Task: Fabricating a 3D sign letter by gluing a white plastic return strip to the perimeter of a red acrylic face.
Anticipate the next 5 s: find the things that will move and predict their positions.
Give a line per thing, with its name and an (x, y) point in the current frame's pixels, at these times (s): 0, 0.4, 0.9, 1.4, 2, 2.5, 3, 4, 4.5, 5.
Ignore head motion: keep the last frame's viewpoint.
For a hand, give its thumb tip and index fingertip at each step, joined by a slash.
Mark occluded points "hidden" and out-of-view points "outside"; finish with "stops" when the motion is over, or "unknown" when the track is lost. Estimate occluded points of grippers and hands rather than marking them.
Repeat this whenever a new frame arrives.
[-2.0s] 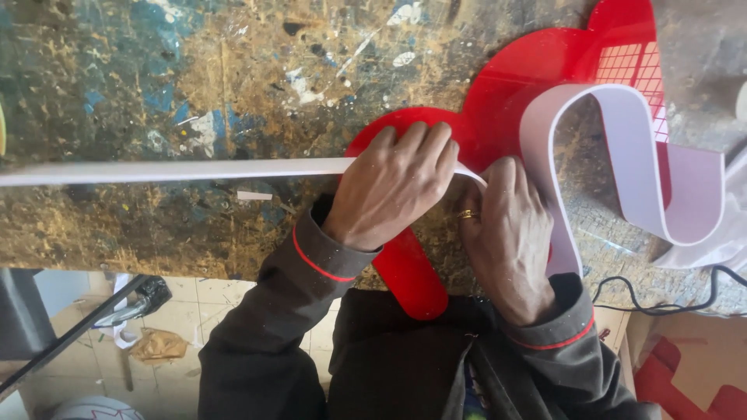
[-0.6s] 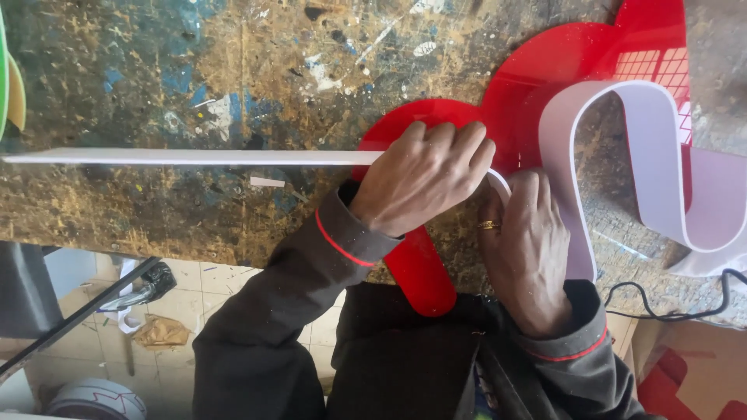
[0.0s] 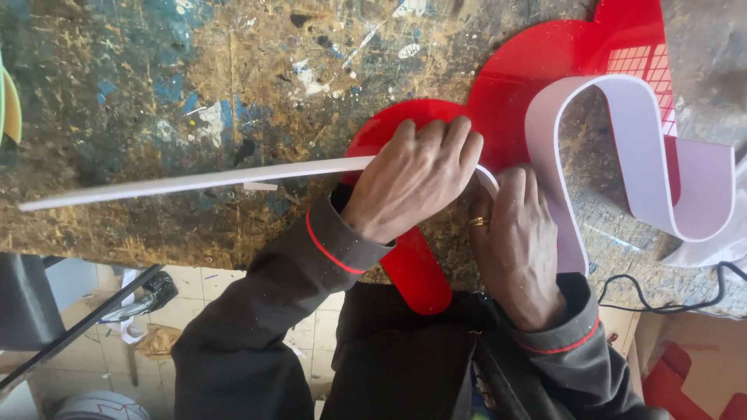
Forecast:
translucent glue squeeze bottle: outside outside outside outside (613, 174) (574, 166) (564, 158) (575, 194) outside (739, 62)
left hand: (456, 135)/(448, 150) (456, 134)/(446, 155) (461, 138)/(449, 157) (453, 146)/(451, 149) (442, 146)/(446, 144) (448, 155)/(441, 161) (443, 154)/(440, 166) (438, 148)/(440, 172) (463, 149)/(448, 158) (443, 148)/(449, 141)
right hand: (486, 202)/(499, 197) (488, 199)/(499, 198) (547, 234)/(566, 216) outside (663, 194)/(657, 146) (607, 136)/(585, 130) (585, 125)/(570, 117) (588, 174)/(583, 155) outside (584, 232)/(588, 217)

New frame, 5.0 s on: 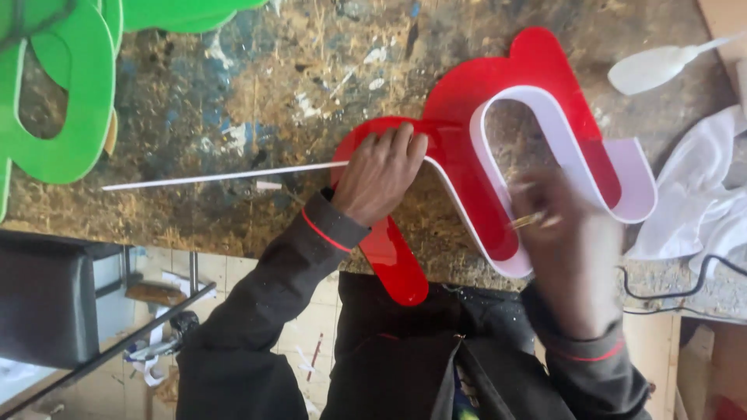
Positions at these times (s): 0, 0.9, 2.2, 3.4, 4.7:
right hand: (518, 198)/(518, 185) (438, 178)/(455, 186) (431, 173)/(453, 182) (430, 175)/(452, 180) (430, 176)/(454, 173)

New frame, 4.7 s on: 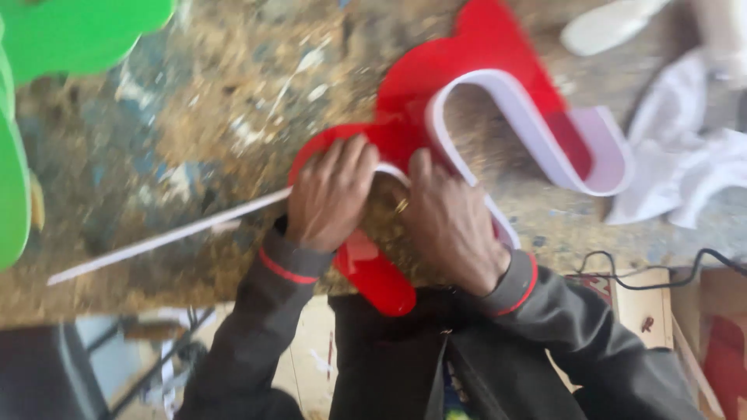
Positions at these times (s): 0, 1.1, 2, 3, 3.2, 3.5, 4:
white plastic strip: (397, 174) (398, 184) (402, 182) (403, 177) (403, 177) (404, 177) (409, 185)
white long-nozzle spray bottle: (721, 41) (721, 41) (517, 138) (456, 131) (454, 125) (446, 127) (458, 30)
right hand: (393, 188)/(419, 178) outside (515, 156)/(559, 140) (437, 101)/(455, 114) (425, 97)/(461, 110) (422, 98)/(451, 107) (437, 64)/(466, 4)

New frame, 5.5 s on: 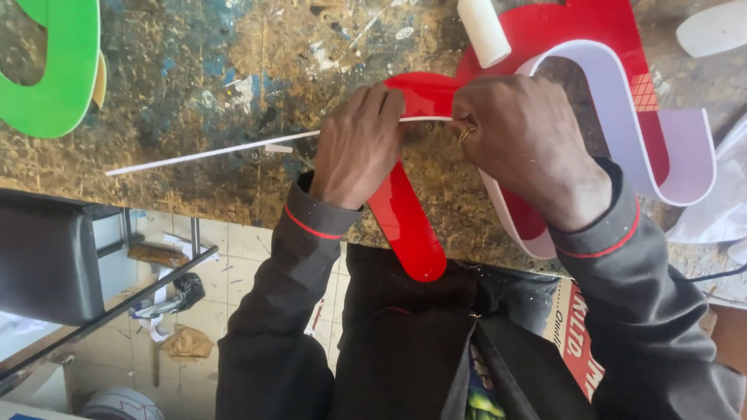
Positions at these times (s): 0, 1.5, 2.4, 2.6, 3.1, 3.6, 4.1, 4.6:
white plastic strip: (441, 119) (440, 118) (438, 116) (437, 116) (460, 129) (467, 133) (450, 141) (446, 137)
red acrylic letter m: (484, 72) (484, 72) (484, 72) (484, 72) (484, 72) (487, 107) (481, 122) (474, 142)
left hand: (382, 112)/(393, 114) (415, 116)/(403, 112) (415, 115)/(401, 111) (414, 112)/(402, 112) (418, 111)/(400, 125) (416, 120)/(398, 121) (405, 110)/(400, 98) (410, 103)/(426, 83)
right hand: (489, 127)/(472, 128) (496, 130)/(490, 140) (490, 128)/(473, 136) (490, 128)/(480, 137) (519, 155)/(537, 134) (701, 175)/(709, 109) (624, 257)/(636, 221) (542, 281)/(570, 285)

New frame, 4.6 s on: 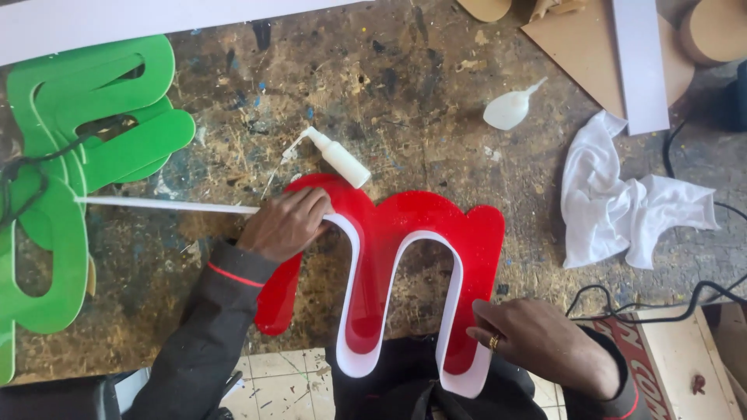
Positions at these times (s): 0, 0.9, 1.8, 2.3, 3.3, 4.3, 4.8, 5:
translucent glue squeeze bottle: (509, 108) (419, 218) (395, 204) (408, 216) (486, 111) (480, 121) stops
left hand: (324, 219)/(327, 204) (329, 217)/(329, 202) (330, 218)/(329, 205) (330, 217)/(327, 206) (325, 212)/(322, 200) (345, 205)/(335, 193) (316, 200)/(329, 187) unknown
right hand: (473, 335)/(498, 332) (404, 212)/(409, 201) (376, 193)/(382, 184) (391, 204)/(402, 202) (483, 134)/(495, 95) (352, 225)/(352, 215) (341, 219)/(355, 220) (345, 216)/(367, 220)

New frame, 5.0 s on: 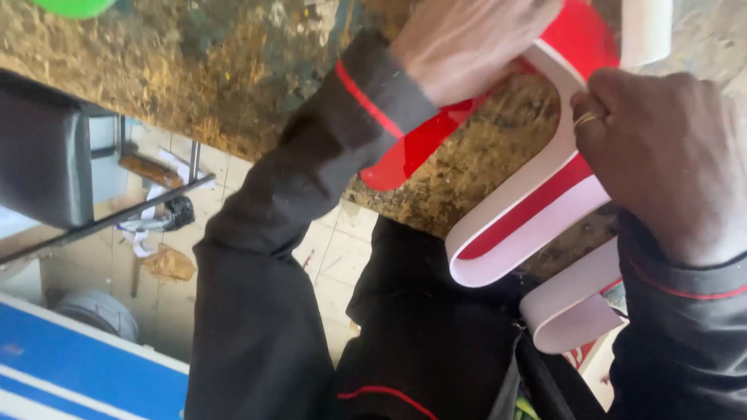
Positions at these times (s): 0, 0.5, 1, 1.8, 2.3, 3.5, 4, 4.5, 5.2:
white plastic strip: (565, 117) (575, 121) (573, 128) (565, 135) (564, 115) (560, 118) (565, 120) (564, 133) (558, 140)
right hand: (588, 98)/(620, 123) (586, 96)/(624, 136) (576, 100)/(607, 141) (561, 121)/(575, 138) (557, 126)/(570, 146) (566, 124)/(578, 146) (569, 109)/(576, 137) (567, 112)/(599, 135) (560, 103)/(581, 92)

